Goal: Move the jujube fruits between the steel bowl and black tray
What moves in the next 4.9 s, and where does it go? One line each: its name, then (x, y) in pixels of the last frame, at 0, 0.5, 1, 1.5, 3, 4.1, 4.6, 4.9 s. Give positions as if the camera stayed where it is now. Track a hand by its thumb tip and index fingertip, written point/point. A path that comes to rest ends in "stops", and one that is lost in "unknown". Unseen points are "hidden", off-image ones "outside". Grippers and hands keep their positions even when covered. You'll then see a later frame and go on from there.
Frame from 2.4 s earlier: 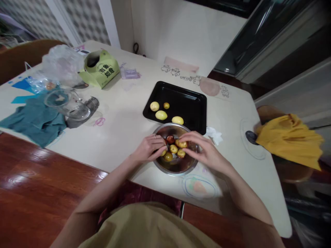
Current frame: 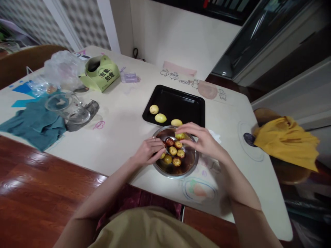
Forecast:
large yellow fruit: (176, 123) (176, 123) (176, 123) (176, 123) (181, 149) (183, 151) stops
green-brown jujube: (180, 136) (185, 148) (182, 150) (183, 150) hidden hidden hidden hidden
left hand: (165, 150)/(164, 155) (164, 149)/(165, 155) (164, 149)/(164, 155) (165, 149)/(165, 154) (167, 171)/(173, 169) (161, 120)/(167, 114) (161, 119)/(167, 112) (166, 120)/(170, 111)
right hand: (180, 140)/(175, 135) (187, 150)/(182, 151) (185, 150)/(182, 155) (187, 126)/(181, 121) (183, 153)/(174, 147) (189, 154)/(180, 145) stops

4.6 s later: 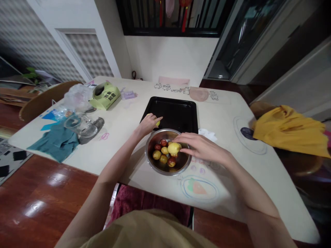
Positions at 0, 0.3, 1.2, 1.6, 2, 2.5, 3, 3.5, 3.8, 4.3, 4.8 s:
large yellow fruit: (174, 148) (174, 148) (173, 148) (172, 148) (173, 148) (173, 147) (174, 148) (173, 147) (163, 113) stops
large yellow-green fruit: (157, 123) (157, 121) (162, 144) stops
large pale yellow fruit: (148, 117) (148, 117) (148, 117) (150, 117) (151, 118) (156, 141) (167, 157) (166, 155) (154, 117) stops
left hand: (158, 125)/(162, 118) (159, 125)/(162, 117) (159, 142)/(161, 134) (148, 121)/(152, 114) (150, 123)/(153, 116) (161, 145)/(161, 133) (171, 162)/(169, 153) (168, 163)/(167, 150) (143, 140)/(148, 139) (140, 141)/(145, 141) (145, 147)/(150, 144)
right hand: (179, 150)/(172, 145) (178, 149)/(171, 145) (177, 148)/(170, 145) (177, 148)/(171, 144) (178, 146)/(172, 144) (178, 145)/(172, 143) (179, 145)/(172, 142) (179, 145)/(173, 142) (182, 141)/(176, 138) (184, 140)/(187, 143) (176, 142)/(182, 146)

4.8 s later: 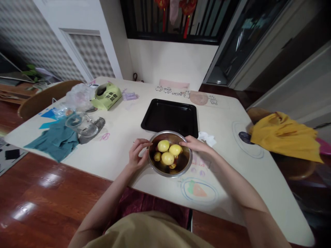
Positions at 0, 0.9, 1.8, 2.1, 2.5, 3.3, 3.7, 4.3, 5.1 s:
steel bowl: (170, 154) (171, 113) (175, 113) (175, 112) (177, 112) (181, 111) (187, 109) (169, 145) (163, 148)
large yellow fruit: (175, 149) (175, 149) (175, 149) (175, 149) (175, 149) (175, 149) (175, 149) (175, 149) (172, 122)
left hand: (147, 148)/(152, 146) (166, 131)/(161, 113) (168, 138)/(169, 124) (168, 138)/(169, 124) (168, 139)/(170, 126) (167, 139)/(170, 126) (167, 139)/(170, 126) (147, 125)/(151, 113) (157, 137)/(165, 140)
right hand: (177, 144)/(183, 149) (185, 112)/(181, 117) (187, 109)/(187, 109) (188, 110)/(187, 109) (189, 109)/(189, 108) (192, 108)/(192, 106) (199, 106)/(197, 100) (176, 129)/(175, 130) (170, 126)/(171, 119)

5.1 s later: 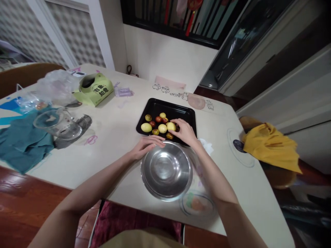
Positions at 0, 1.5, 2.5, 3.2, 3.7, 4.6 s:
large yellow fruit: (171, 127) (182, 124) stops
dark red jujube: hidden (177, 130) (169, 156) stops
left hand: (156, 145)/(164, 148) (158, 155)/(166, 157) (156, 156)/(158, 159) (156, 154)/(159, 157) (158, 155)/(160, 159) (159, 155)/(160, 160)
right hand: (169, 130)/(170, 123) (177, 134)/(171, 128) (167, 161)/(166, 159) (178, 138)/(172, 137) (173, 138)/(167, 135) (177, 137)/(172, 133)

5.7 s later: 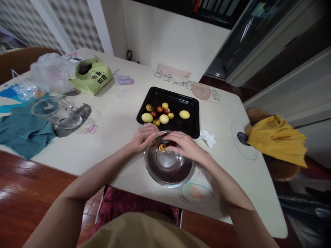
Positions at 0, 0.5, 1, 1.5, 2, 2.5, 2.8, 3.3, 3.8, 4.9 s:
yellow-green jujube: (156, 122) (156, 122) (159, 122) (159, 121) (166, 136) (165, 149) (162, 160) (177, 156) (168, 147) (168, 147)
yellow-green jujube: (171, 116) (171, 116) (171, 116) (171, 116) (171, 116) (171, 116) (171, 116) (171, 116) (171, 116) (179, 120)
left hand: (155, 136)/(164, 135) (160, 125)/(162, 119) (161, 125)/(160, 121) (161, 125)/(160, 118) (164, 142)/(170, 137) (158, 138)/(166, 134) (159, 139)/(166, 138) (159, 140)/(166, 139) (160, 140)/(166, 140) (156, 140)/(151, 140)
right hand: (164, 149)/(161, 143) (177, 133)/(173, 133) (178, 134)/(173, 134) (173, 135)/(170, 136) (168, 139)/(167, 129) (164, 155)/(159, 147) (162, 163)/(158, 165) (170, 150)/(168, 153) (178, 147)/(177, 148) (176, 125)/(177, 120)

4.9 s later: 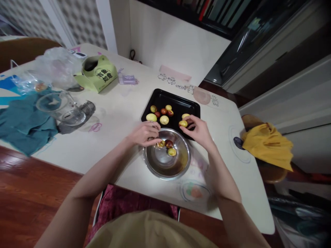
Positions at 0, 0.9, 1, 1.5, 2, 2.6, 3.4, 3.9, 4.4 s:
yellow-green jujube: (183, 123) (169, 157) stops
red-orange jujube: (170, 113) (170, 113) (170, 113) (170, 112) (175, 114) (178, 122) (156, 150) stops
left hand: (162, 141)/(156, 141) (161, 136)/(156, 136) (162, 136)/(156, 136) (163, 137)/(158, 137) (161, 136)/(157, 139) (159, 132)/(155, 138) (153, 126)/(154, 135) (154, 120)/(158, 125) (157, 125)/(161, 131)
right hand: (180, 127)/(182, 123) (171, 161)/(167, 160) (170, 159)/(167, 157) (171, 115)/(168, 109) (171, 116)/(172, 115) (174, 125)/(174, 119) (158, 155)/(150, 152) (172, 121)/(168, 120) (165, 115)/(159, 112)

